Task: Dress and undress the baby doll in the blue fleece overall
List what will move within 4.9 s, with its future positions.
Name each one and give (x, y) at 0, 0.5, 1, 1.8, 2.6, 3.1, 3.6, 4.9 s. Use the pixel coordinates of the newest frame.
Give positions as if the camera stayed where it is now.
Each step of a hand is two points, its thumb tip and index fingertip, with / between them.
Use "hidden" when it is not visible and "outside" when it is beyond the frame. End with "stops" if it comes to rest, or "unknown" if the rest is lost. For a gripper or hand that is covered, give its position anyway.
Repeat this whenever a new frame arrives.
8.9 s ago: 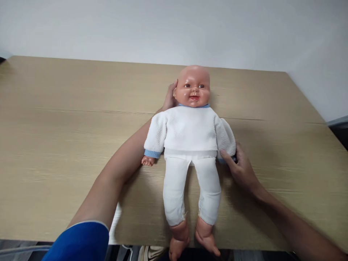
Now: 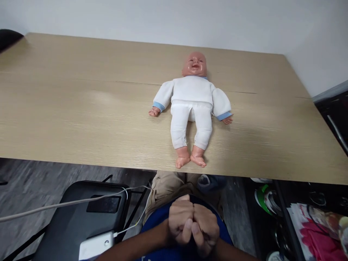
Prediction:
blue fleece overall: (209, 183) (206, 183) (211, 185) (221, 209) (217, 191) (212, 107) (191, 100) (206, 102)
left hand: (190, 218)/(181, 223) (197, 180)/(194, 167) (203, 226)/(206, 221) (222, 237)/(231, 215) (248, 163)/(247, 161) unknown

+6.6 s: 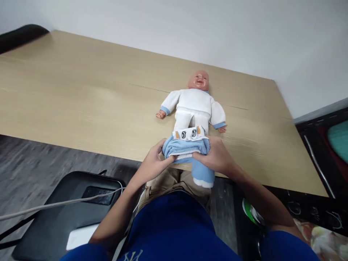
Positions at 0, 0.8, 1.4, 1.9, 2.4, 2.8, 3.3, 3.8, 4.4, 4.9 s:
blue fleece overall: (190, 149) (193, 131) (191, 144) (186, 147) (188, 140) (189, 133) (194, 137) (199, 136) (203, 137) (207, 135)
left hand: (177, 155)/(178, 145) (183, 133)/(182, 129) (178, 150)/(178, 145) (176, 149)/(175, 138) (177, 137)/(176, 131) (176, 130)/(177, 122) (200, 131)/(192, 123) (206, 132)/(206, 125) (201, 139)/(198, 136) (195, 144)/(198, 140)
right hand: (194, 152)/(199, 151) (195, 133)/(198, 133) (191, 143)/(196, 143) (187, 149)/(186, 139) (188, 144)/(186, 134) (196, 133)/(197, 126) (203, 137)/(197, 126) (207, 136)/(209, 131) (216, 128)/(211, 130) (215, 131)/(209, 132)

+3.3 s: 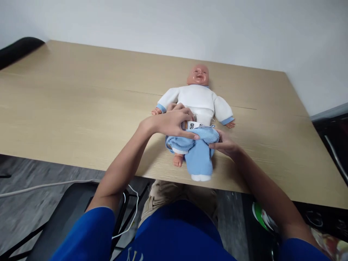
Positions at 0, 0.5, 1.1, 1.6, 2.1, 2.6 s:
blue fleece overall: (196, 146) (201, 146) (206, 148) (210, 145) (204, 141) (208, 142)
left hand: (201, 142)/(192, 130) (209, 144)/(208, 133) (204, 153)/(200, 147) (197, 158)/(200, 151) (198, 148)/(194, 142) (209, 144)/(207, 140)
right hand: (206, 146)/(199, 132) (211, 146)/(212, 138) (220, 136)/(215, 137) (219, 140)/(213, 139) unknown

